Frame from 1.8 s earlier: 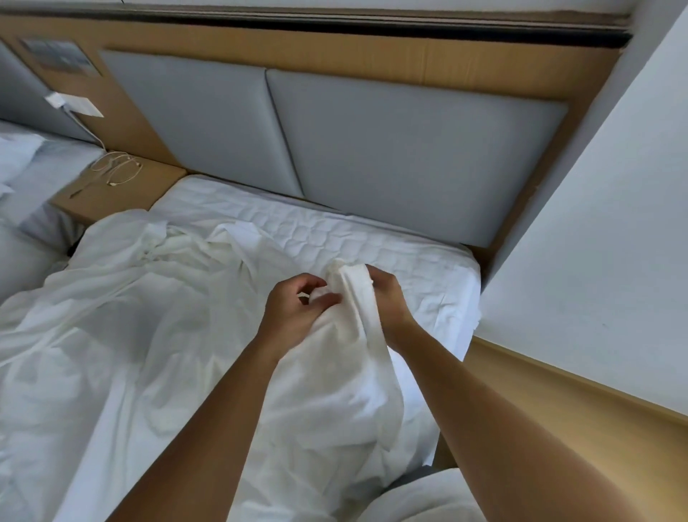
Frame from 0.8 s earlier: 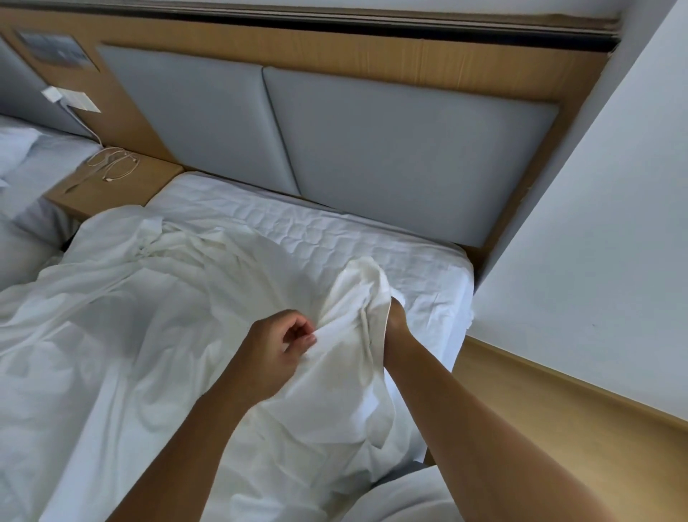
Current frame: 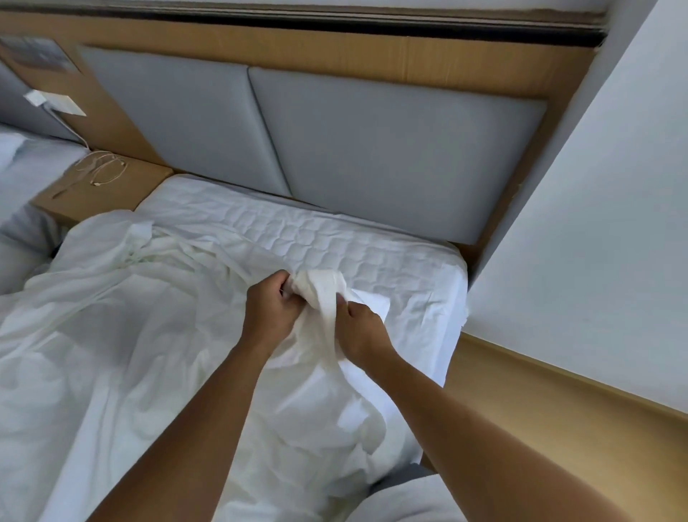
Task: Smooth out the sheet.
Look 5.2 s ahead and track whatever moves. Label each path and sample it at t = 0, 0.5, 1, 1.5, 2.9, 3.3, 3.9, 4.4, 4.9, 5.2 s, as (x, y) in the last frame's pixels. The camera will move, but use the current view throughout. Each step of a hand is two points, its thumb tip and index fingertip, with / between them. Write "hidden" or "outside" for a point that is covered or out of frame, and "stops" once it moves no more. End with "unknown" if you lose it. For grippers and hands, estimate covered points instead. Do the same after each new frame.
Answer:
white sheet (duvet cover): (193, 361) (192, 358) (180, 370) (168, 375) (185, 339) (196, 309) (161, 368) (126, 402) (134, 412) (136, 406)
left hand: (300, 296)/(286, 303) (307, 316)/(300, 329) (306, 350)/(282, 358) (288, 371)/(297, 369) (295, 291)/(303, 284) (266, 283)/(270, 272) (300, 312)/(298, 312) (288, 383)/(297, 385) (284, 347)/(278, 348) (253, 332)/(238, 326)
right hand: (335, 296)/(336, 330) (332, 318)/(335, 327) (332, 311)/(328, 313) (330, 280)/(319, 306) (315, 316)/(314, 320) (322, 292)/(332, 318) (300, 325)/(298, 333) (307, 309)/(302, 321) (297, 324)/(290, 344) (327, 330)/(327, 344)

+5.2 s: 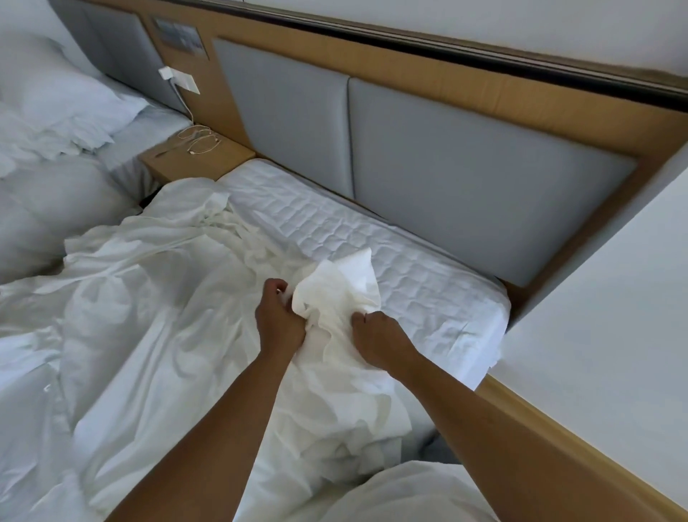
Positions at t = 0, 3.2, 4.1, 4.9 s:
white sheet (duvet cover): (199, 334) (199, 346) (214, 333) (205, 334)
left hand: (303, 304)/(291, 294) (347, 337)/(347, 350) (342, 285)/(353, 288) (352, 295)/(346, 308)
right hand: (366, 320)/(362, 333) (346, 311)/(346, 307) (350, 292)/(379, 278) (350, 291)/(344, 300)

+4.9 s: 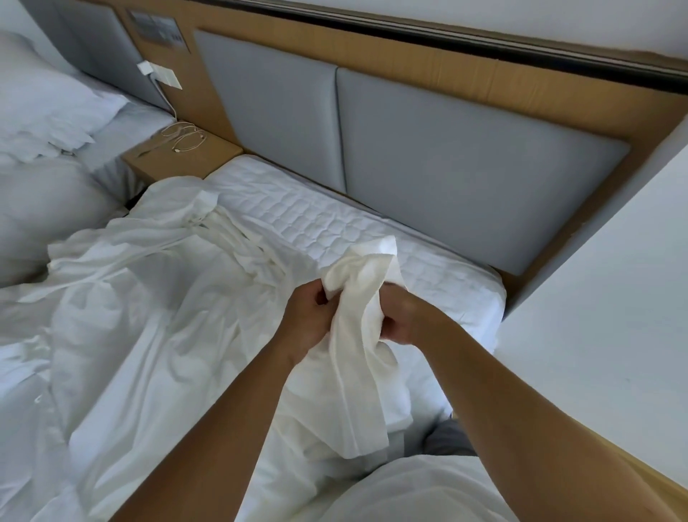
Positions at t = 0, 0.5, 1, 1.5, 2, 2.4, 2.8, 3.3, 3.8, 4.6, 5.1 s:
white sheet (duvet cover): (199, 339) (190, 338) (194, 340) (193, 335) (200, 331) (200, 340) (200, 341) (196, 341) (197, 336) (222, 285) (226, 301)
left hand: (350, 292)/(344, 305) (328, 377)/(305, 401) (323, 305)/(318, 315) (351, 328)/(343, 288) (304, 274)/(305, 278) (332, 290)/(322, 300) (323, 313)/(320, 317) (338, 312)/(335, 305) (333, 310)/(336, 285) (389, 275)/(384, 259) (375, 268)/(378, 262)
right hand: (348, 288)/(341, 297) (367, 285)/(365, 290) (360, 302)/(352, 295) (355, 299)/(351, 308) (346, 329)/(360, 340) (349, 295)/(343, 304) (352, 302)/(356, 310) (347, 311)/(350, 310) (361, 302)/(350, 315) (359, 333)/(381, 359) (365, 280)/(359, 300)

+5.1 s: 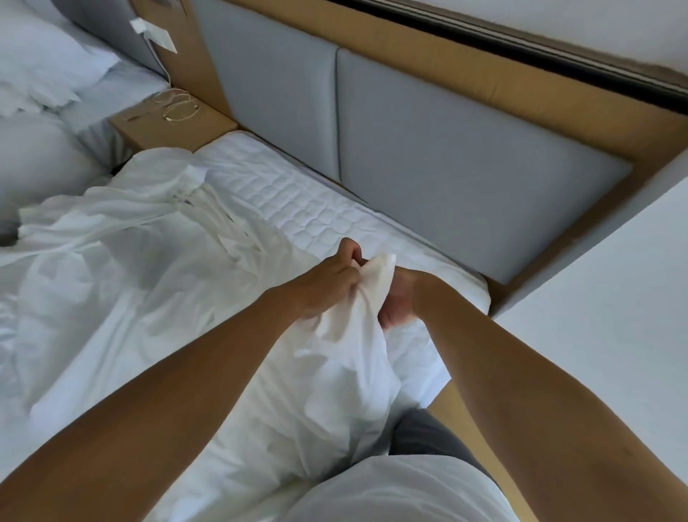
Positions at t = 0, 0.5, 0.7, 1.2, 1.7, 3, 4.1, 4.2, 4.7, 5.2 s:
white sheet (duvet cover): (188, 296) (190, 293) (178, 300) (209, 319) (226, 331) (253, 419) (213, 455) (219, 456) (198, 501) (170, 484)
left hand: (351, 272)/(356, 266) (308, 290)/(295, 298) (267, 249)/(263, 257) (350, 306)/(358, 296) (380, 328)/(347, 349) (270, 518)/outside outside outside outside outside
right hand: (340, 284)/(333, 303) (327, 263)/(328, 292) (323, 250)/(314, 277) (335, 294)/(348, 316) (387, 313)/(389, 315) (345, 431)/(335, 385) outside outside outside outside

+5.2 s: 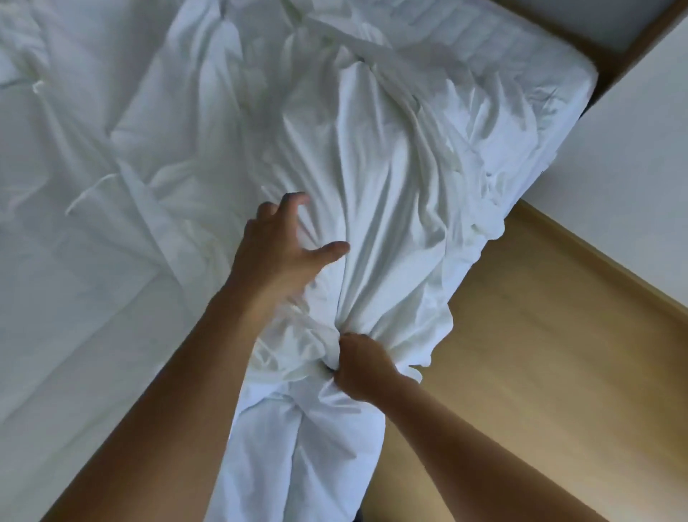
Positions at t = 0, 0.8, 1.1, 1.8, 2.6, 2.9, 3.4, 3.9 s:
white sheet (duvet cover): (312, 172) (336, 124) (359, 101) (358, 95) (327, 142) (306, 79) (329, 62) (287, 132)
left hand: (340, 249)/(317, 212) (388, 204)/(366, 199) (414, 202)/(393, 205) (414, 144)/(391, 154) (322, 230)/(281, 218) (327, 85)/(324, 93) (332, 27)/(329, 39) (195, 177)/(151, 244)
right hand: (335, 367)/(332, 360) (468, 99)/(476, 108) (542, 113)/(549, 122) (425, 43)/(436, 63) (357, 122)/(351, 97) (351, 119)/(353, 128) (364, 30)/(376, 50) (369, 71)/(371, 82)

